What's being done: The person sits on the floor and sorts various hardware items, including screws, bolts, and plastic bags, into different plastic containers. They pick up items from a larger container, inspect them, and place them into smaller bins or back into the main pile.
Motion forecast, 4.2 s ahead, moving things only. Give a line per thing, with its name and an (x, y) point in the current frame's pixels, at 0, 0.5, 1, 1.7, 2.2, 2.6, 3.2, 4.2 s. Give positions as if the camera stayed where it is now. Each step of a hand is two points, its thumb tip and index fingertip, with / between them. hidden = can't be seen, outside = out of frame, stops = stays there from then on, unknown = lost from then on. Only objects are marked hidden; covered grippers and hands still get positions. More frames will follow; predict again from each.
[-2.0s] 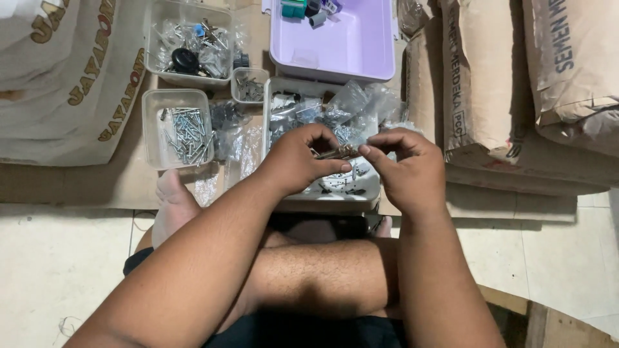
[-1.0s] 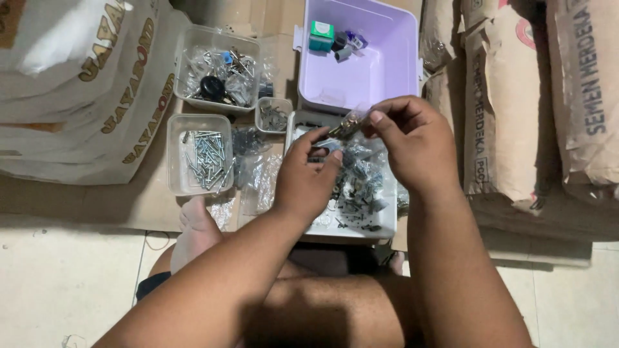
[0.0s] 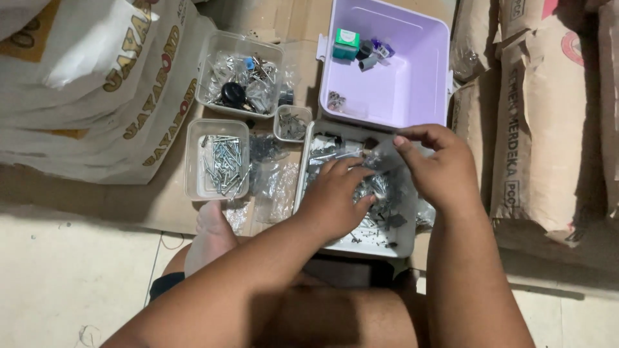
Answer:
crumpled clear plastic bag: (386, 155) (417, 142) (417, 142) (392, 172) (435, 159) (438, 163) stops
left hand: (369, 199)/(370, 173) (352, 208)/(352, 183) (346, 188)/(340, 180) (363, 198)/(365, 176) (353, 178)/(350, 170) (348, 178)/(341, 163) (351, 188)/(343, 158) (382, 252)/(389, 230)
right hand: (401, 144)/(403, 137) (399, 186)/(402, 168) (421, 171)/(420, 158) (413, 185)/(413, 167) (426, 191)/(419, 181) (434, 173)/(454, 151) (394, 192)/(398, 186) (435, 207)/(426, 191)

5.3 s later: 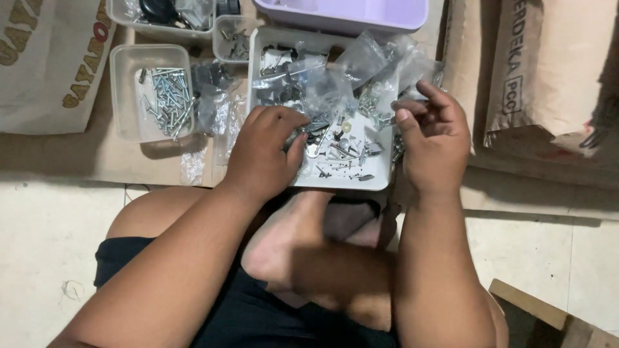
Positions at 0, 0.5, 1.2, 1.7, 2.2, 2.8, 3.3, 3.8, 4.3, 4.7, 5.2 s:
light gray wall plug: hidden hidden hidden (338, 150) (328, 154) (333, 170) (334, 179) (353, 151) (373, 136) stops
left hand: (301, 135)/(307, 120) (316, 186)/(310, 149) (279, 130)/(288, 117) (308, 152)/(311, 135) (315, 164)/(314, 152) (319, 179)/(319, 167) (323, 197)/(316, 187) (330, 179)/(326, 156) (304, 145)/(302, 125) stops
right hand: (400, 114)/(422, 85) (393, 106)/(414, 82) (358, 157)/(356, 147) (349, 163)/(341, 152) (346, 167)/(348, 150) (348, 173)/(351, 160) (348, 183)/(348, 172) (363, 156)/(366, 143) (392, 160)/(379, 146) (378, 187)/(372, 167) (367, 176)/(370, 164)

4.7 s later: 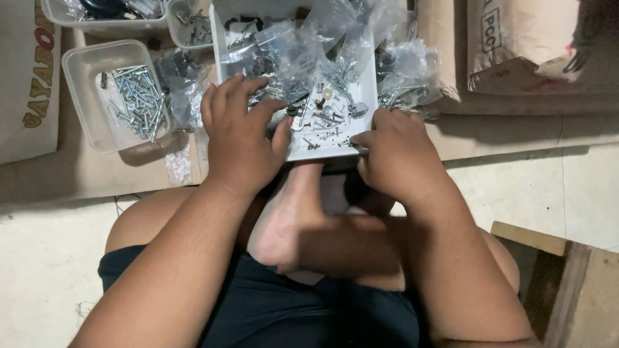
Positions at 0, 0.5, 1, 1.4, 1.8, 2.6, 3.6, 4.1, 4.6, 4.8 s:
dark green wall plug: (356, 145) (354, 142) (334, 137) (334, 146) (334, 154) (340, 140) (360, 103) hidden hidden hidden
tiny clear bag of washers: hidden hidden hidden hidden hidden hidden hidden hidden (285, 131) (296, 137)
left hand: (285, 122)/(280, 108) (286, 123)/(282, 109) (320, 156)/(321, 136) (318, 161)/(318, 147) (322, 170)/(317, 157) (316, 156)/(315, 147) (280, 116)/(273, 98) (279, 118)/(275, 100) (276, 110)/(285, 100) (286, 116)/(295, 102)
right hand: (367, 162)/(359, 142) (356, 152)/(357, 140) (326, 149)/(337, 122) (342, 150)/(344, 129) (346, 166)/(343, 139) (348, 149)/(348, 131) (364, 104)/(360, 92) (349, 115)/(356, 94) (339, 118)/(342, 102) (308, 146)/(308, 106)

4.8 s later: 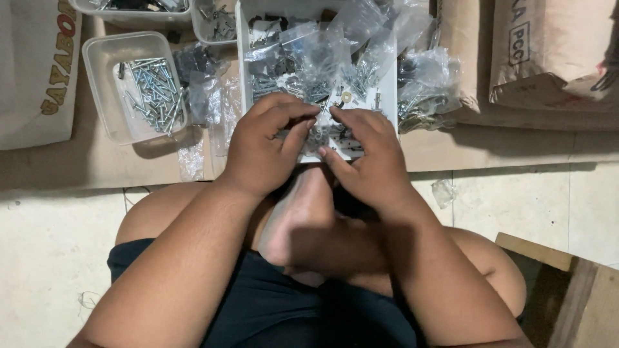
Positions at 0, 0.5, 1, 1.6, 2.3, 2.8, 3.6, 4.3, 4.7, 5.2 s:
tiny clear bag of washers: (315, 141) (332, 140) (347, 125) (337, 139) (199, 54) hidden hidden hidden hidden hidden
clear plastic bag of gray fasteners: hidden hidden hidden hidden hidden hidden (244, 57) (369, 100) (382, 93) (374, 94)
left hand: (307, 120)/(318, 108) (318, 136)/(323, 117) (265, 103)/(282, 98) (323, 150)/(324, 134) (215, 76)/(204, 61) (217, 75)/(199, 60) (280, 117)/(270, 90) (308, 144)/(307, 121) (318, 149)/(313, 124) (312, 140)/(308, 127)
right hand: (326, 151)/(329, 112) (331, 150)/(334, 128) (359, 132)/(359, 127) (346, 146)/(347, 134) (211, 52)/(205, 29) outside (370, 91)/(386, 19) (406, 121)/(422, 83) (416, 120)/(434, 82) (408, 115)/(423, 89)

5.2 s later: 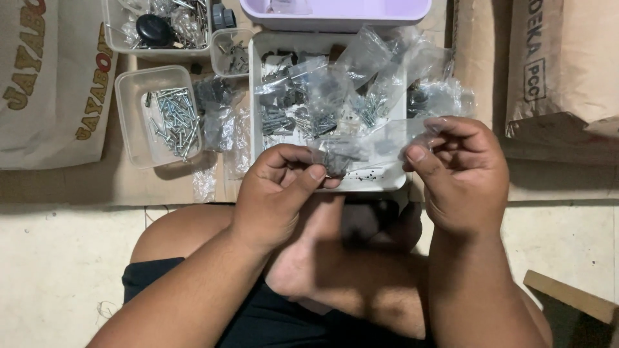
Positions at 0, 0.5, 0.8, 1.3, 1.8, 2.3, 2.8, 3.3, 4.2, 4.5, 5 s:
clear plastic bag of gray fasteners: (366, 152) (350, 154) (348, 167) (282, 129) (234, 61) (195, 59) (195, 59) (195, 59) hidden hidden hidden
clear plastic tub of screws: (160, 116) (160, 116) (160, 116) (160, 116) (160, 116) (160, 116) (160, 116) (176, 125) (226, 100) (298, 127) (311, 134)
left hand: (316, 174)/(313, 160) (326, 179)/(318, 153) (335, 189)/(332, 172) (322, 177)/(310, 162) (289, 150)/(283, 135) (272, 137)/(271, 119) (200, 134)/(203, 126) (265, 169)/(256, 147) (165, 140)/(125, 113) (276, 159)/(275, 135) (282, 172)/(282, 135)
right hand: (416, 153)/(433, 127) (409, 149)/(418, 131) (386, 165)/(392, 133) (330, 115)/(330, 105) (290, 72)/(300, 50) (295, 66)/(314, 73) (202, 85)/(205, 88) (215, 121)/(222, 99) (299, 88)/(317, 85) (350, 120)/(362, 115) (339, 187)/(335, 164)

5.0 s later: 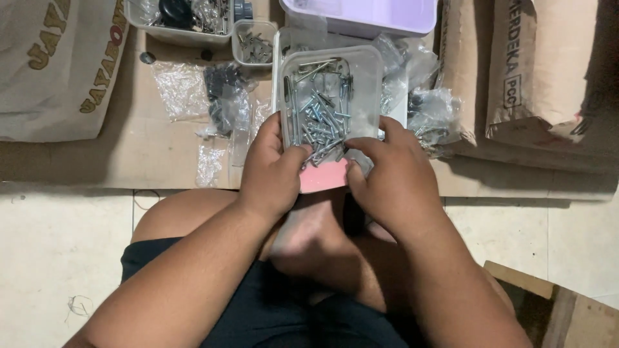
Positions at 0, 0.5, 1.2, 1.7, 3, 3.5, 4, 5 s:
clear plastic tub of screws: (331, 118) (330, 119) (322, 113) (318, 110) (321, 110) (321, 110) (321, 111) (305, 103)
dark green ribbed wall plug: hidden hidden (343, 136) (403, 148) (416, 166) (416, 163) (417, 161) hidden
left hand: (303, 151)/(300, 118) (303, 155)/(302, 122) (296, 145)/(295, 119) (292, 143)/(291, 117) (294, 145)/(295, 115) (292, 145)/(295, 115) (294, 145)/(296, 115) (284, 135)/(280, 105)
right hand: (354, 167)/(349, 147) (345, 155)/(348, 145) (352, 147)/(358, 141) (409, 161)/(403, 156) (426, 187)/(414, 152) (419, 187)/(406, 148) (413, 192)/(417, 154) (386, 149)/(392, 138)

